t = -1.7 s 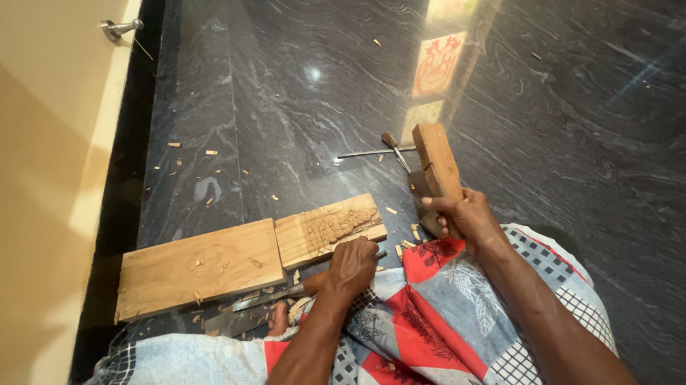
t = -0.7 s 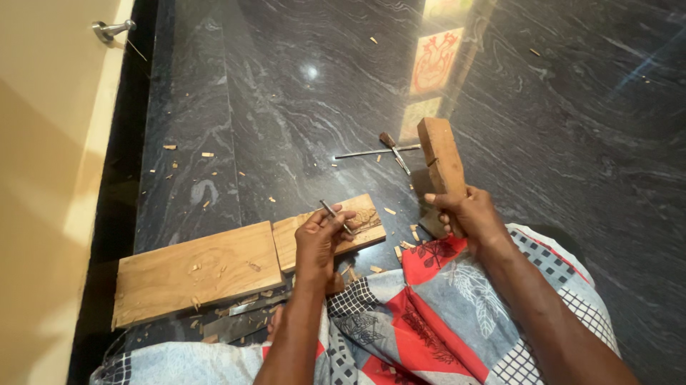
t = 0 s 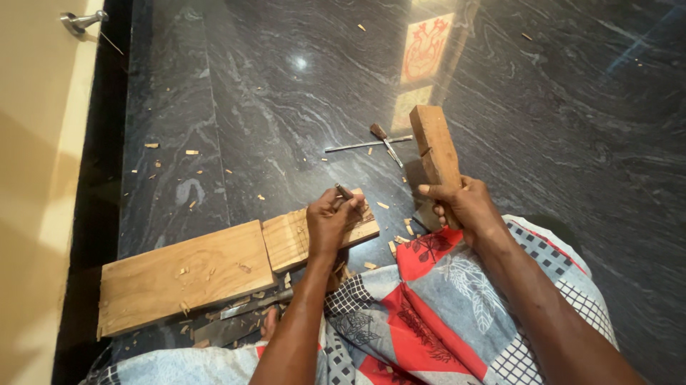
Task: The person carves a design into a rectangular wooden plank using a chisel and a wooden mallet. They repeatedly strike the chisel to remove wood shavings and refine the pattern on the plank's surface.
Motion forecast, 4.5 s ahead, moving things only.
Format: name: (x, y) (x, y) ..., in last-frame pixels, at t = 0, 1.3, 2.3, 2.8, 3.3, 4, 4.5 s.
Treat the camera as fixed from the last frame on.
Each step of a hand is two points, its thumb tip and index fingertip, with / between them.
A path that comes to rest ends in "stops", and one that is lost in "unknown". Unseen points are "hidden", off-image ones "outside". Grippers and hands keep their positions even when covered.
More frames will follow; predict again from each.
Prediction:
wooden block mallet: (438, 163) (384, 182) (497, 80) (427, 149) (441, 110) (441, 140) (454, 107)
small all-metal chisel: (349, 197) (359, 205) (354, 203) (332, 206) (348, 205) (339, 202) (358, 201)
left hand: (355, 199)/(355, 197) (366, 208)/(367, 197) (361, 205)/(365, 206) (335, 206)/(335, 199) (353, 209)/(360, 206) (347, 206)/(348, 201) (363, 207)/(366, 206)
right hand: (424, 189)/(431, 187) (411, 215)/(420, 191) (435, 160)/(462, 140) (423, 199)/(440, 176) (422, 174)/(447, 152) (430, 194)/(449, 168) (426, 177)/(445, 161)

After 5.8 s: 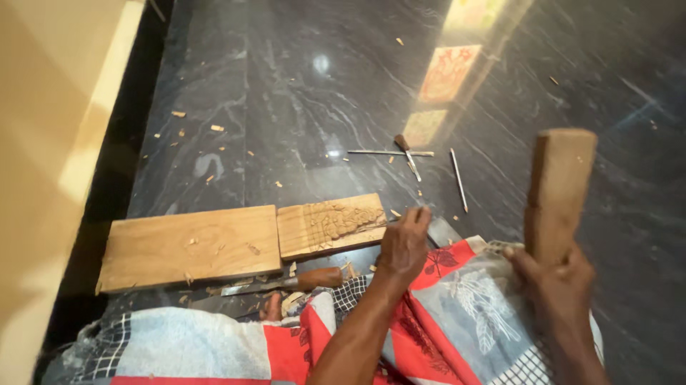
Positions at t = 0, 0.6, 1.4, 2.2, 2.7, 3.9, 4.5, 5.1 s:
wooden block mallet: (556, 209) (552, 212) (524, 193) (491, 198) (486, 202) (526, 212) (503, 208) (495, 217)
small all-metal chisel: (405, 221) (407, 218) (398, 218) (396, 220) (347, 200) (397, 225) stops
left hand: (416, 228)/(426, 207) (425, 237)/(425, 207) (418, 228)/(414, 205) (419, 229)/(415, 207) (349, 193)/(356, 190) (418, 238)/(418, 213) (412, 237)/(413, 213) (409, 238)/(414, 214)
right hand: (509, 248)/(531, 244) (507, 258)/(524, 252) (478, 246)/(498, 235) (455, 248)/(481, 240) (455, 245)/(474, 239) (493, 259)/(528, 247) (460, 262)/(491, 257) (463, 255)/(481, 250)

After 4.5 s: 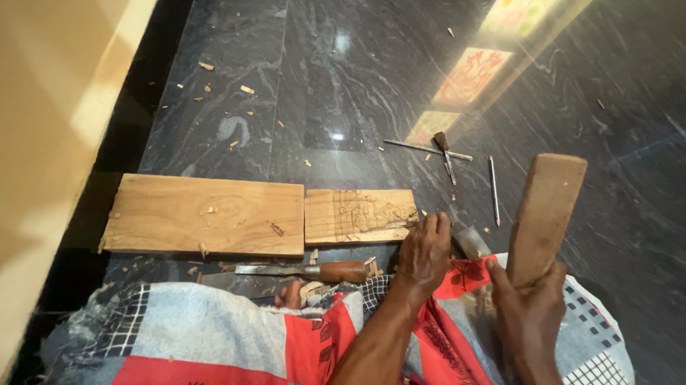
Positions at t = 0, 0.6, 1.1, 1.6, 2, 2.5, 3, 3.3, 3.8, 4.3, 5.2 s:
wooden block mallet: (542, 225) (534, 233) (534, 231) (533, 230) (512, 228) (499, 234) (485, 237) (472, 237) (469, 239) (467, 236) (507, 231)
left hand: (435, 238)/(440, 214) (435, 240)/(445, 216) (448, 245)/(449, 212) (444, 235)/(440, 210) (442, 219)/(438, 205) (446, 230)/(441, 209) (438, 234)/(437, 213) (441, 236)/(439, 220) (447, 237)/(436, 218) (433, 237)/(432, 215) (442, 244)/(442, 217)
right hand: (487, 273)/(518, 272) (494, 267)/(510, 264) (494, 264)/(512, 266) (496, 264)/(513, 265) (482, 271)/(502, 246) (466, 273)/(487, 236) (464, 275)/(489, 234) (465, 275)/(486, 235) (462, 273)/(486, 236) (459, 277)/(484, 236) (482, 266)/(508, 233)

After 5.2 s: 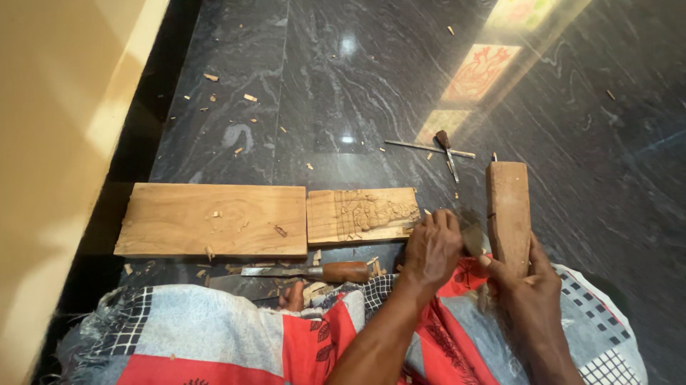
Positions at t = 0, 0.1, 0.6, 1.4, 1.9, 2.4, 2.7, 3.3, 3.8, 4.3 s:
wooden block mallet: (509, 225) (509, 224) (481, 226) (503, 228) (467, 236) (464, 262) (454, 266) (466, 231) (450, 231) (451, 226)
small all-metal chisel: (423, 222) (417, 220) (412, 219) (416, 222) (410, 222) (409, 232) (404, 231) (338, 182) (364, 190) hidden
left hand: (447, 240)/(445, 213) (442, 236)/(439, 211) (442, 233)/(433, 213) (448, 239)/(444, 223) (431, 238)/(432, 226) (425, 246)/(427, 241) (424, 250)/(421, 250) (347, 173)/(353, 176) (364, 188)/(367, 183) (394, 236)/(386, 178)
right hand: (485, 260)/(511, 226) (483, 259)/(511, 224) (466, 271)/(496, 225) (479, 266)/(504, 228) (462, 281)/(497, 231) (440, 292)/(456, 262) (421, 293)/(441, 263) (458, 268)/(488, 230) (444, 268)/(469, 233) (453, 266)/(472, 243)

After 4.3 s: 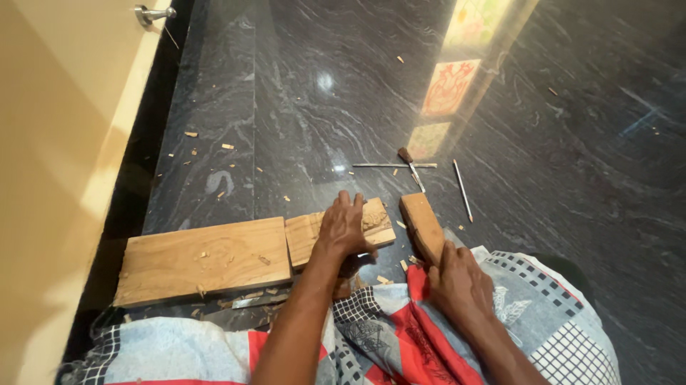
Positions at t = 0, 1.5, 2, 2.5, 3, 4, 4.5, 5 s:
wooden block mallet: (426, 232) (421, 235) (420, 237) (450, 252) (499, 257) (482, 231) (450, 220) (454, 206)
small all-metal chisel: hidden (294, 187) (292, 186) hidden hidden (164, 275) (292, 178) (298, 194)
carved wooden plank: (340, 233) (339, 249) stops
left hand: (375, 251)/(359, 197) (300, 185)/(303, 181) (298, 197)/(304, 193) (321, 356)/(323, 361) (307, 346)/(299, 337) (149, 265)/(155, 266) (299, 181)/(305, 189) (298, 186)/(301, 181)
right hand: (433, 270)/(449, 245) (421, 275)/(441, 251) (417, 268)/(434, 243) (447, 273)/(442, 256) (502, 298)/(499, 249) (475, 262)/(487, 235) (449, 244)/(458, 219) (454, 226)/(457, 206)

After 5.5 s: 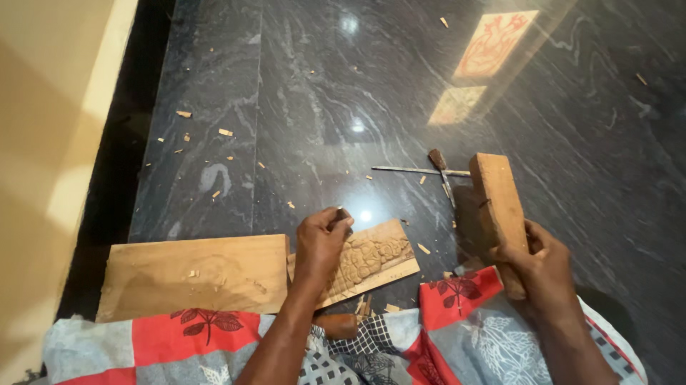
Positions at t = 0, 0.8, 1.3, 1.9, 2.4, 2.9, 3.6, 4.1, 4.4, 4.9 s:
wooden block mallet: (501, 222) (543, 248) (524, 246) (509, 248) (474, 249) (477, 246) (468, 255) (497, 246) (497, 243) (481, 249)
small all-metal chisel: (340, 215) (417, 234) (405, 227) (406, 226) (408, 230) (405, 231) (398, 233) (412, 231) (403, 230) (400, 233)
left hand: (349, 221)/(352, 224) (445, 246)/(450, 226) (439, 240)/(435, 211) (437, 240)/(433, 205) (441, 242)/(434, 215) (439, 239)/(433, 213) (428, 241)/(429, 221) (439, 241)/(445, 220) (432, 240)/(431, 214) (429, 246)/(429, 221)
right hand: (497, 251)/(505, 222) (540, 291)/(548, 254) (521, 291)/(532, 253) (508, 292)/(523, 251) (471, 294)/(493, 243) (482, 286)/(500, 242) (473, 291)/(488, 247) (484, 282)/(503, 241) (484, 283)/(505, 241) (467, 294)/(491, 246)

